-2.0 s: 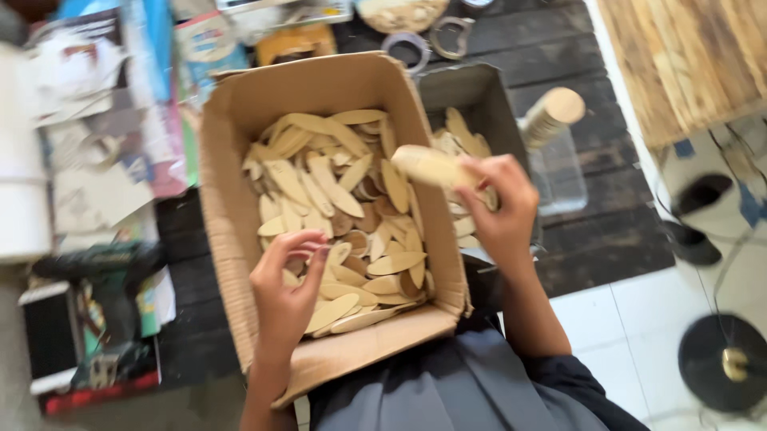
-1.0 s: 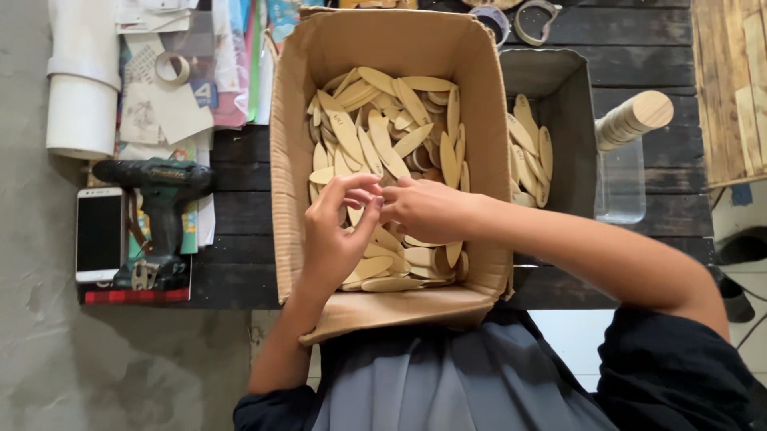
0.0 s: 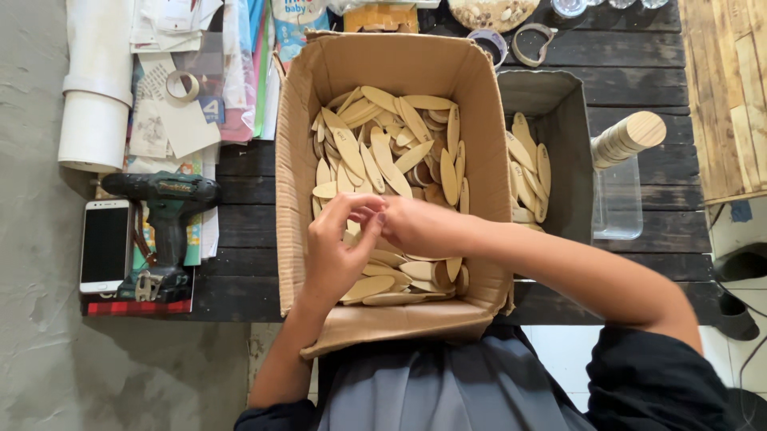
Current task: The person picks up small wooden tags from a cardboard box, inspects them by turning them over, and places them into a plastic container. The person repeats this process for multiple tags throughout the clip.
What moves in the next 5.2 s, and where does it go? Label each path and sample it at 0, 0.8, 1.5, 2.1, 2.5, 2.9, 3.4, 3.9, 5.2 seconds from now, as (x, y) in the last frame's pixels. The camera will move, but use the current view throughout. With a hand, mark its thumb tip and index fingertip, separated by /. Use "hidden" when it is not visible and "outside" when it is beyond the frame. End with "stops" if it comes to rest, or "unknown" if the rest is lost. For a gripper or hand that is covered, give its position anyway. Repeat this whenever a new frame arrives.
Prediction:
oval wooden tag: hidden (418, 227) (413, 200) (412, 199) (413, 199) (410, 198) (409, 198) (409, 199) (408, 205)
left hand: (382, 212)/(382, 202) (402, 235)/(396, 208) (373, 212)/(370, 197) (374, 209)/(372, 200) (372, 208)/(370, 199) (372, 208)/(370, 198) (372, 207)/(369, 198) (372, 208)/(369, 202) (365, 206)/(365, 197)
right hand: (376, 235)/(379, 235) (404, 223)/(403, 189) (443, 208)/(449, 195) (443, 208)/(444, 196) (449, 201)/(447, 188) (447, 201)/(446, 190) (446, 200)/(442, 192) (449, 199)/(442, 194) (440, 212)/(444, 198)

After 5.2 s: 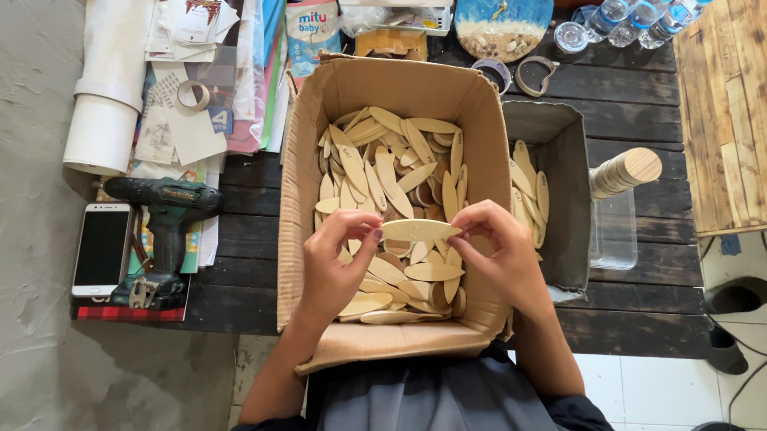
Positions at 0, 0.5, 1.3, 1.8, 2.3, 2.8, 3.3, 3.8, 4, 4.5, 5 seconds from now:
oval wooden tag: (419, 230) (423, 225) (426, 223) (427, 226) (444, 243) (537, 248) hidden hidden hidden hidden hidden
left hand: (378, 229)/(378, 221) (399, 249)/(377, 213) (386, 235)/(386, 217) (389, 236)/(390, 223) (405, 247)/(408, 237) (402, 248)/(405, 239) (400, 242)/(405, 234) (401, 243)/(404, 235) (389, 234)/(389, 214) (399, 244)/(395, 229) (397, 243)/(398, 226)
right hand: (450, 238)/(455, 225) (455, 233)/(460, 217) (461, 227)/(464, 224) (458, 231)/(460, 210) (436, 252)/(439, 229) (539, 257)/(557, 233) (446, 260)/(440, 251) (443, 264)/(432, 268) (438, 235)/(426, 225) (441, 239)/(437, 248) (443, 247)/(442, 231)

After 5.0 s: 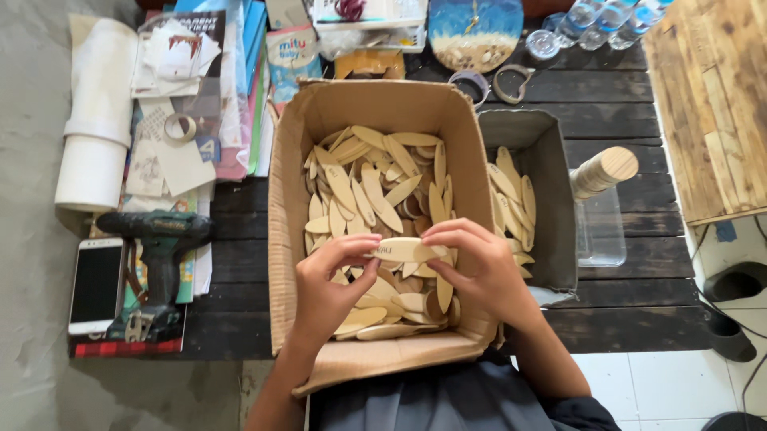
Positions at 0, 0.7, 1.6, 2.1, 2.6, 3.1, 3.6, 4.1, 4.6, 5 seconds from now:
oval wooden tag: (409, 249) (413, 246) (411, 247) (412, 249) (410, 247) (408, 245) (408, 246) (415, 258) (523, 176) hidden
right hand: (425, 260)/(422, 244) (430, 255)/(432, 235) (435, 247)/(428, 242) (439, 244)/(435, 235) (427, 256)/(430, 238) (429, 251)/(429, 239) (435, 243)/(428, 233) (417, 272)/(415, 244) (510, 188)/(537, 169) (486, 186)/(496, 173)

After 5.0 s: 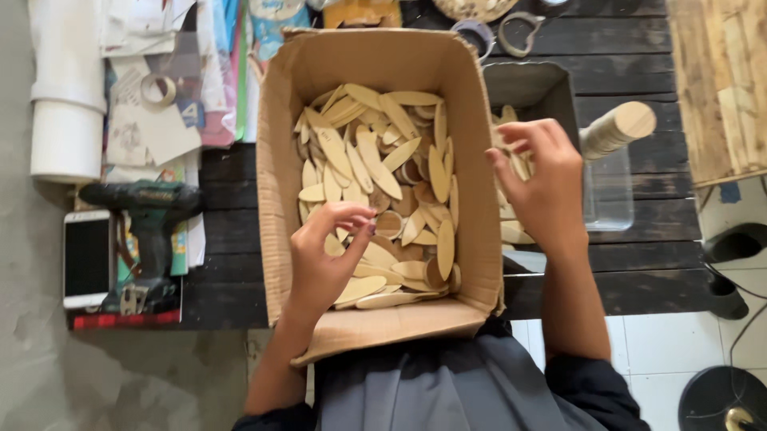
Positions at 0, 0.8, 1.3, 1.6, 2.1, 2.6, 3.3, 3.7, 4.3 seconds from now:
oval wooden tag: hidden hidden hidden hidden (396, 196) (396, 213) stops
left hand: (375, 222)/(373, 214) (373, 225)/(371, 216) (376, 226)/(373, 219) (376, 227)/(374, 222) (370, 223)/(357, 198) (362, 225)/(353, 208) (368, 230)/(359, 213) stops
right hand: (489, 148)/(500, 133) (426, 251)/(415, 247) (435, 249)/(426, 248) (419, 232)/(415, 233) (433, 203)/(428, 197) (430, 219)/(433, 219) (431, 213)/(435, 203) stops

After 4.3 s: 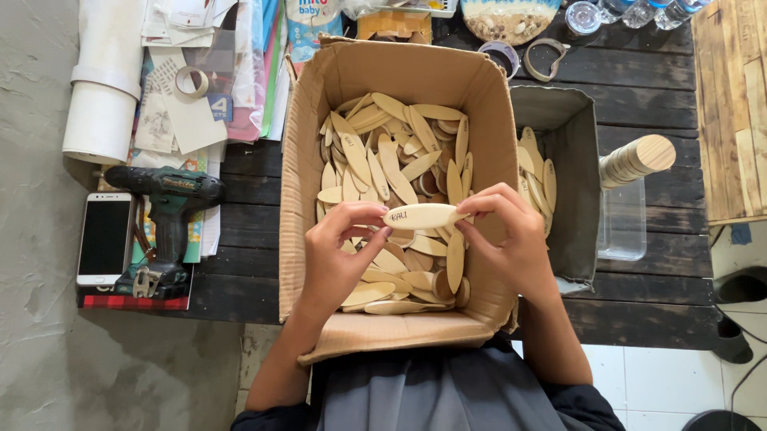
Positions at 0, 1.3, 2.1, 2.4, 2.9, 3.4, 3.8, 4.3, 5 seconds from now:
oval wooden tag: (424, 215) (423, 222) (421, 215) (423, 215) (423, 216) (422, 214) (424, 215) (444, 209) (532, 207)
left hand: (389, 229)/(385, 213) (385, 227)/(384, 204) (390, 228)/(386, 209) (386, 222)/(387, 209) (385, 219)/(388, 213) (395, 230)/(390, 206) (395, 228)/(392, 209) (405, 235)/(398, 203) (400, 233)/(393, 206)
right hand: (455, 218)/(460, 212) (460, 216)/(458, 204) (453, 219)/(455, 207) (454, 218)/(454, 210) (456, 215)/(453, 209) (454, 216)/(454, 202) (442, 231)/(448, 205) (438, 223)/(454, 197) (543, 207)/(568, 202)

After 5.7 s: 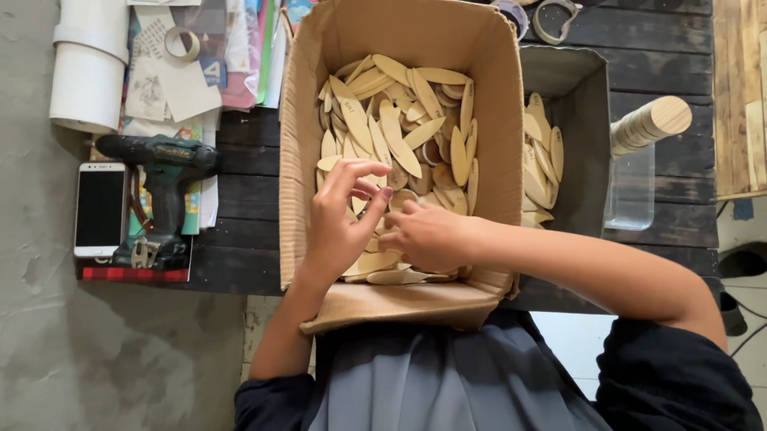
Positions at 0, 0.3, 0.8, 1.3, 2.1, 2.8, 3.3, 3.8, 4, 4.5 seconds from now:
oval wooden tag: hidden hidden hidden hidden (429, 222) (428, 187) (429, 181) (427, 183) (429, 182) (430, 175)
left hand: (390, 188)/(387, 171) (392, 192)/(390, 176) (393, 190)/(391, 173) (395, 191)/(395, 175) (405, 208)/(415, 180) (394, 192)/(390, 177) (391, 188)/(387, 175) (392, 191)/(394, 182) (392, 187)/(396, 178) (397, 180)/(403, 171)
right hand: (404, 258)/(386, 246) (406, 243)/(404, 237) (405, 224)/(396, 207) (401, 211)/(392, 213) (409, 215)/(413, 133) (441, 201)/(447, 182) (448, 194)/(447, 175) (448, 193)/(445, 175) (447, 193)/(447, 173) (454, 187)/(454, 169)

